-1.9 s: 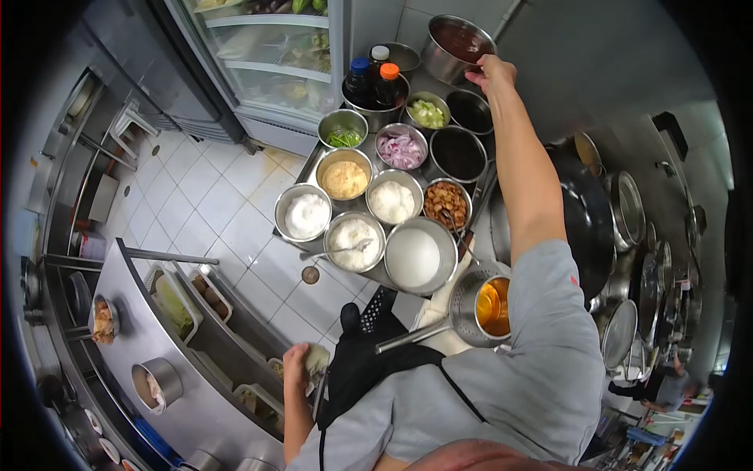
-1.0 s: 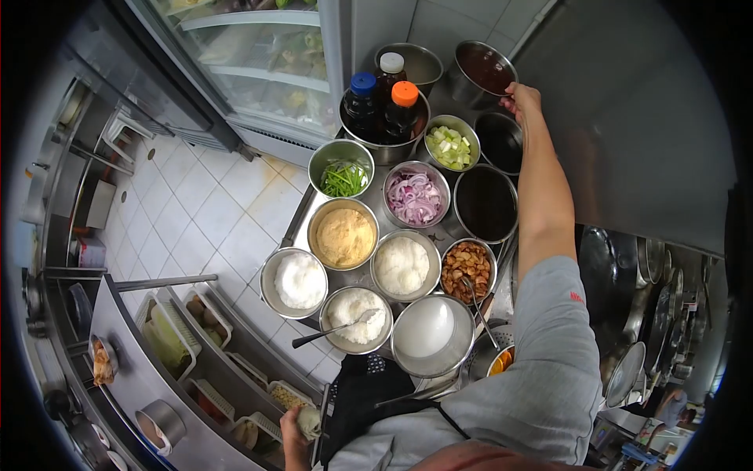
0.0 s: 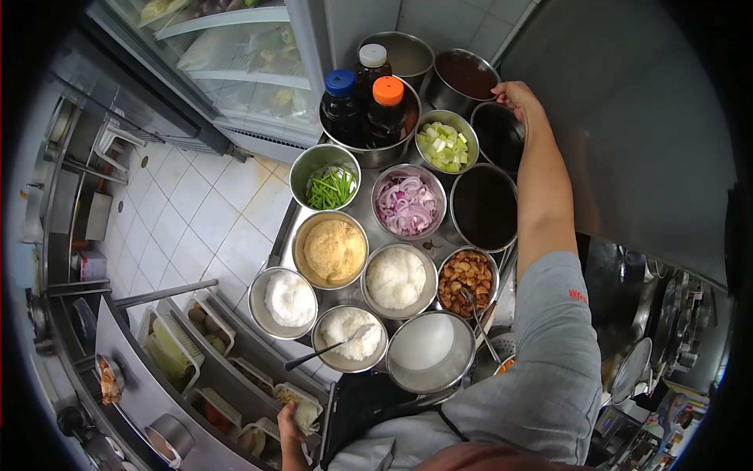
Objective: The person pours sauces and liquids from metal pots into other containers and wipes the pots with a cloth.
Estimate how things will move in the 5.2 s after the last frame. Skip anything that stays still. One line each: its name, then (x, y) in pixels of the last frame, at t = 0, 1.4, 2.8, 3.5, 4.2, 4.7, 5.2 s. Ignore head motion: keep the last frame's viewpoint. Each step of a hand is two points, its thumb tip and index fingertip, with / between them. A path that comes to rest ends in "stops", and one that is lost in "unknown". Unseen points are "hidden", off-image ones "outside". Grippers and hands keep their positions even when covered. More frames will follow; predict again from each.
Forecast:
steel pot of red sauce: (462, 81) outside hidden hidden hidden hidden hidden
pale green cloth: (305, 416) outside outside outside outside outside outside
left hand: (291, 403)/(300, 402) outside outside outside outside outside outside
right hand: (492, 88)/(496, 90) outside outside outside outside outside outside

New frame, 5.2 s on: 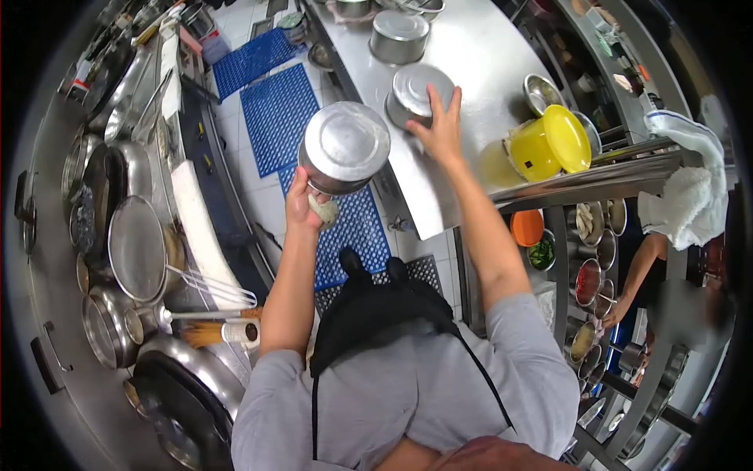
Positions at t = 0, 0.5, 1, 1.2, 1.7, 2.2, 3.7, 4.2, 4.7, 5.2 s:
pale green cloth: (324, 211) (334, 240) (351, 307) (376, 340) (417, 325) (403, 347) (461, 174) (440, 183) (414, 237) (387, 355)
wide steel pot: (345, 147) (352, 183) (325, 245) (325, 279) (320, 352) (344, 349) (387, 92) (400, 87) stops
smaller steel pot: (420, 97) (413, 91) (413, 91) (413, 91) (413, 91) (413, 91) (436, 195) (425, 206) (358, 269) (357, 323)
left hand: (297, 166)/(309, 164) (310, 194)/(323, 204) (290, 282)/(300, 278) (290, 307)/(301, 299) (329, 374)/(329, 378) (355, 387)/(353, 389) (398, 110)/(398, 105) (378, 201)/(380, 197) (312, 291)/(323, 292) (319, 357)/(320, 359)
right hand: (410, 123)/(432, 88) (413, 191)/(399, 186) (363, 310)/(358, 296) (387, 336)/(388, 335) (447, 314)/(421, 280) (394, 345)/(391, 326) (438, 204)/(443, 173) (427, 216)/(426, 184) (424, 222)/(407, 220) (377, 309)/(360, 301)

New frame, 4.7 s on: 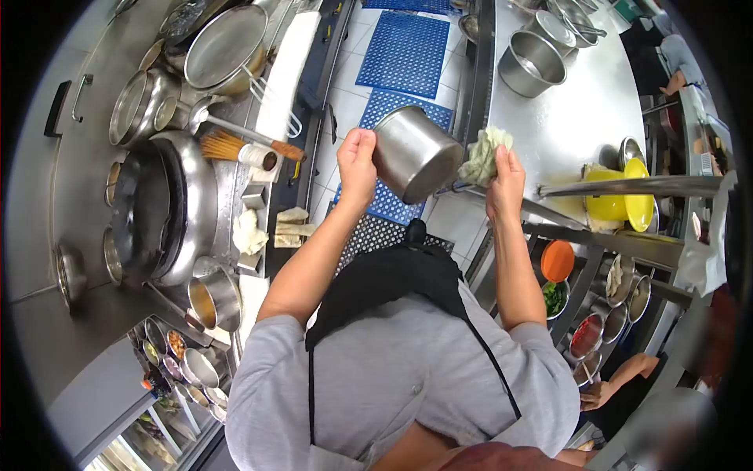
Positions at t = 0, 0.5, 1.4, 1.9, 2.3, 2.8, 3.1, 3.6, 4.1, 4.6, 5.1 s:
pale green cloth: (484, 155) (383, 251) (386, 230) (387, 220) (371, 233) (330, 251) (306, 261) (270, 277) (338, 274) (292, 261) (289, 270)
smaller steel pot: (415, 153) (374, 204) (394, 186) (348, 167) (375, 194) (328, 220) (311, 223) (276, 244) (285, 259) (305, 269) (300, 259)
left hand: (369, 131)/(376, 141) (330, 185)/(327, 194) (356, 238)/(352, 235) (361, 213)/(359, 207) (349, 236)/(351, 236) (306, 242)/(325, 215) (329, 269)/(274, 221) (258, 260)/(256, 224) (245, 253)/(268, 240) (268, 282)/(269, 242) (273, 275)/(269, 234)
right hand: (501, 147)/(487, 138) (414, 185)/(401, 175) (418, 192)/(400, 182) (397, 209)/(395, 191) (374, 247)/(372, 231) (304, 289)/(302, 250) (291, 262)/(292, 241) (282, 288)/(268, 284) (335, 276)/(336, 248) (284, 287)/(287, 279) (286, 294)/(286, 285)

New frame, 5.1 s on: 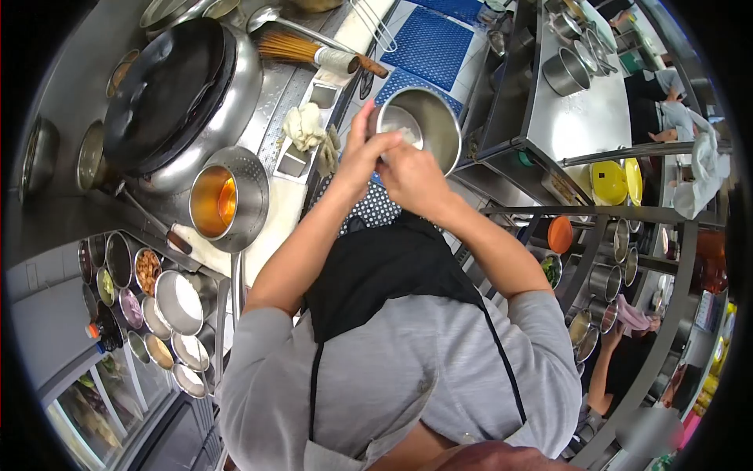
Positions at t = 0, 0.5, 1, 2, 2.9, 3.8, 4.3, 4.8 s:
pale green cloth: (404, 138) (381, 153) (411, 131) (514, 167) (496, 155) (194, 359) (217, 398) (161, 371)
smaller steel pot: (416, 132) (403, 129) (407, 151) (482, 101) (570, 108) (570, 108) hidden hidden
left hand: (396, 131)/(376, 105) (373, 127)/(370, 97) (390, 112)/(398, 111) (461, 91)/(465, 100) (504, 150)/(495, 127) (178, 360)/(181, 352) (194, 397)/(190, 391) (119, 354)/(119, 353)
right hand: (384, 168)/(389, 157) (395, 185)/(397, 176) (424, 134)/(416, 125) (522, 185)/(517, 179) (503, 135)/(485, 136) (233, 366)/(212, 367) (120, 294)/(122, 289) (112, 301)/(113, 297)

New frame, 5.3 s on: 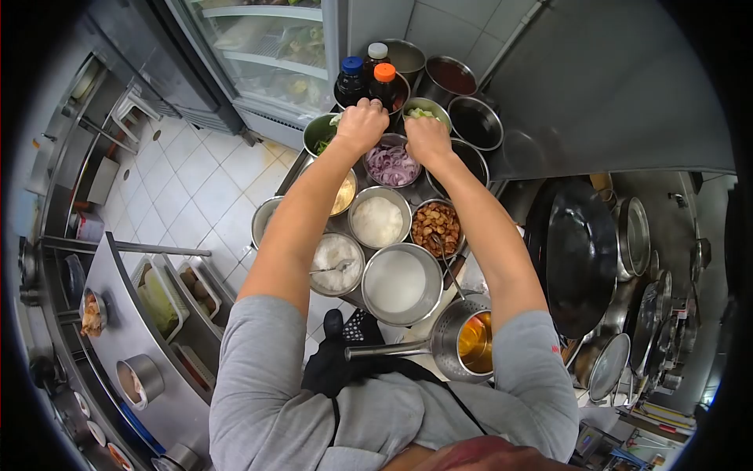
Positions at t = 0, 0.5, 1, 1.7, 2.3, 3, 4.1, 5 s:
pale green cloth: (337, 119) (340, 116) hidden hidden hidden (256, 244) (258, 304) (229, 307)
steel pot of dark sauce: (474, 124) (474, 124) (474, 124) (474, 124) (475, 119) (475, 123) (476, 122) (480, 95)
steel pot of chopped celery: (425, 117) (419, 118) (416, 121) (413, 125) (414, 132) stops
left hand: (379, 119)/(376, 117) (381, 115)/(380, 111) (378, 112)/(381, 107) (382, 109)/(383, 106) (382, 115)/(377, 107) (267, 228)/(267, 219) (258, 282)/(260, 276) (229, 309)/(221, 278)
right hand: (415, 139)/(414, 133) (430, 137)/(425, 129) (425, 144)/(421, 143) (408, 152)/(402, 145) (468, 139)/(468, 136) (484, 153)/(487, 149) (486, 144)/(490, 148) (502, 120)/(496, 123)

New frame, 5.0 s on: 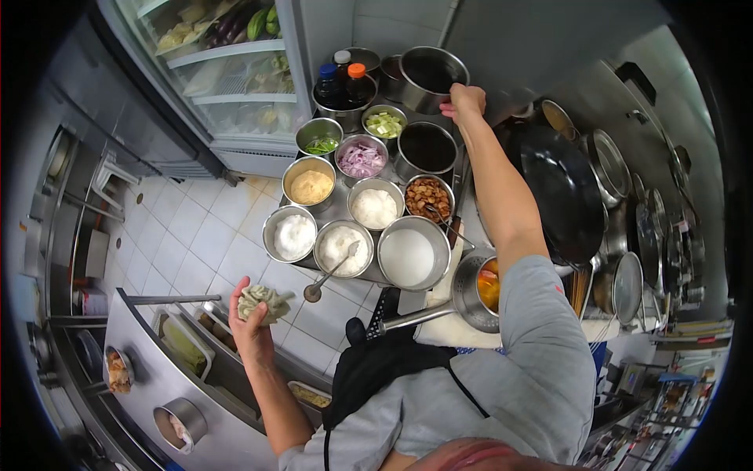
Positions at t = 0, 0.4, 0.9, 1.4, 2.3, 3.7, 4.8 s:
pale green cloth: (262, 304) (298, 301) (471, 371) (547, 438) (562, 451) (578, 437) (566, 449)
smaller steel pot: hidden hidden outside outside (545, 468) (560, 452) (549, 463)
steel pot of dark sauce: (431, 79) (452, 156) (562, 362) (588, 458) outside outside outside
left hand: (264, 303)/(249, 280) (289, 294)/(285, 259) (483, 365)/(488, 345) (560, 435)/(552, 436) (566, 457)/(564, 453) (583, 443)/(583, 438) (571, 454)/(571, 448)
right hand: (454, 91)/(450, 95) (493, 169)/(490, 175) (566, 385)/(561, 384) outside outside stops

